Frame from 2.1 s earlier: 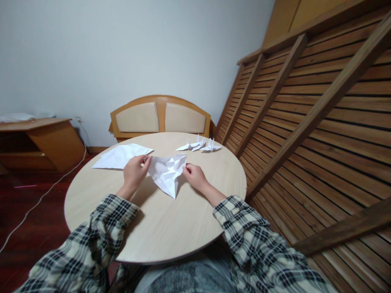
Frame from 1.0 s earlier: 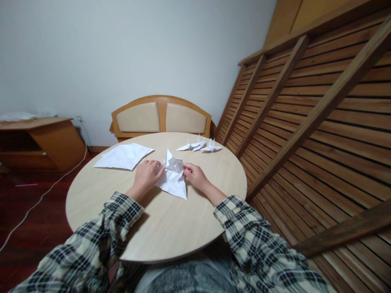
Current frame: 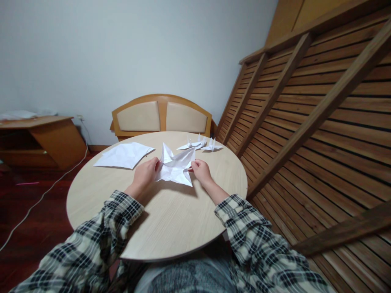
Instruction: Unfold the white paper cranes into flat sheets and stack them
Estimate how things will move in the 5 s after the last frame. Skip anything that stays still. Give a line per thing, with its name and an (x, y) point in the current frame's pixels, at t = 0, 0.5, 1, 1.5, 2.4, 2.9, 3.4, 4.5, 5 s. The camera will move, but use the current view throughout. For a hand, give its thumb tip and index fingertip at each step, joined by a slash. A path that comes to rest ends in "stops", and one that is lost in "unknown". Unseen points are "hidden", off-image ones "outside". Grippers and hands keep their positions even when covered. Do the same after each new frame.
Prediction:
white paper crane sheet: (176, 167) (175, 164) (176, 161) (175, 162) (175, 180) (174, 181) (176, 168) (181, 160) (153, 157)
left hand: (161, 163)/(157, 168) (156, 158)/(155, 164) (153, 157)/(151, 163) (152, 157)/(152, 163) (157, 161)/(153, 155) (158, 159)/(156, 168) unknown
right hand: (191, 163)/(192, 168) (195, 160)/(196, 164) (199, 157)/(199, 160) (190, 161)/(190, 164) (188, 163)/(193, 171) (189, 161)/(193, 170) (198, 155)/(199, 164) (204, 152)/(202, 160) (202, 152)/(198, 159)

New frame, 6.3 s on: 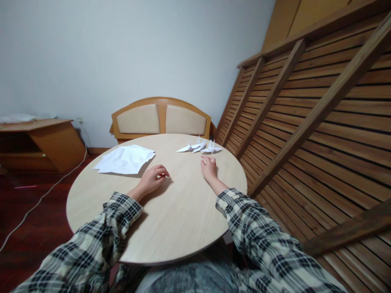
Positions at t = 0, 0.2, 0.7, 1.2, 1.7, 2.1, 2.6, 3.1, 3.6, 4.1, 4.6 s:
white paper crane: (211, 149) (211, 149) (212, 147) (218, 148) (195, 161) (185, 162) (171, 165) (165, 164) (168, 169) (170, 170) (171, 170)
left hand: (166, 178)/(169, 178) (165, 178)/(170, 179) (164, 178)/(170, 179) (165, 177)/(171, 179) (167, 178)/(172, 180) (174, 176)/(174, 176) (169, 165)/(173, 172) (162, 164)/(165, 171) (167, 171)/(169, 173) (172, 175)/(174, 174) (171, 169)/(170, 176)
right hand: (203, 160)/(202, 157) (212, 156)/(211, 150) (209, 151)/(210, 149) (218, 155)/(218, 149) (204, 168)/(198, 157) (190, 168)/(185, 161) (177, 174)/(171, 165) (181, 171)/(178, 168) stops

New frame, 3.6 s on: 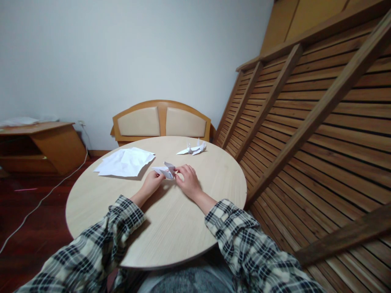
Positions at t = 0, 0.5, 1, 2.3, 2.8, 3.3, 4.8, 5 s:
right hand: (176, 175)/(174, 171) (175, 174)/(174, 173) (177, 173)/(176, 173) (178, 170)/(180, 178) (178, 171)/(178, 178) (178, 172)/(178, 167) (182, 172)/(179, 169) (184, 170)/(180, 168)

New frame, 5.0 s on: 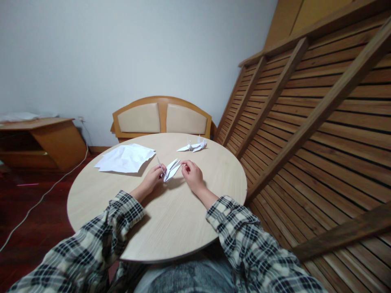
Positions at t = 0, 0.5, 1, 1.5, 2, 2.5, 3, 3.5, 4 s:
left hand: (166, 170)/(164, 174) (165, 169)/(164, 170) (167, 171)/(167, 171) (166, 169)/(169, 168) (171, 170)/(168, 173) (167, 166)/(164, 171) (166, 163)/(165, 163) (166, 164)/(164, 168) (169, 167)/(167, 170)
right hand: (184, 167)/(180, 165) (185, 164)/(184, 163) (176, 169)/(177, 170) (179, 169)/(180, 169) (177, 169)/(179, 172) (180, 166)/(182, 169) (183, 162)/(184, 169) (181, 169)/(184, 171) (178, 170)/(177, 170)

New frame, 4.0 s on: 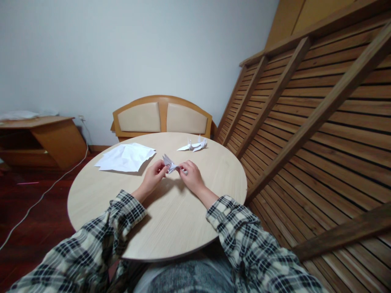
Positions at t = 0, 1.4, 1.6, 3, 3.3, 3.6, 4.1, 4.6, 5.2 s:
white paper crane: (171, 166) (179, 164) (180, 163) (174, 169) (173, 168) (173, 168) (175, 167) (174, 171) (174, 180)
right hand: (178, 169)/(177, 170) (185, 162)/(185, 163) (185, 162)/(186, 163) (176, 168)/(177, 169) (175, 168)/(179, 167) (175, 168)/(174, 164) (176, 167)/(176, 167) (175, 170)/(175, 169) (176, 166)/(178, 172)

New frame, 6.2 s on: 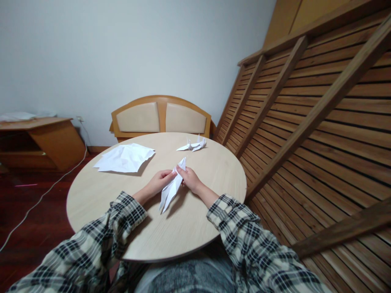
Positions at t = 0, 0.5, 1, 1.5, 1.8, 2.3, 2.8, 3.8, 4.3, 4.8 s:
white paper crane: (174, 183) (177, 174) (170, 165) (171, 165) (169, 167) (164, 162) (157, 159) stops
left hand: (178, 174)/(179, 181) (178, 174)/(178, 180) (171, 165)/(170, 171) (172, 166)/(171, 171) (174, 169)/(174, 174) (169, 164)/(170, 171) (163, 161)/(165, 166) (169, 165)/(167, 166) (168, 164)/(166, 169) (169, 164)/(166, 170)
right hand: (176, 166)/(177, 177) (179, 163)/(179, 169) (173, 169)/(177, 170) (173, 170)/(175, 172) (172, 172)/(174, 173) (171, 172)/(174, 174) (171, 175)/(176, 173) (170, 174)/(173, 175) (174, 169)/(177, 174) (172, 175)/(174, 179)

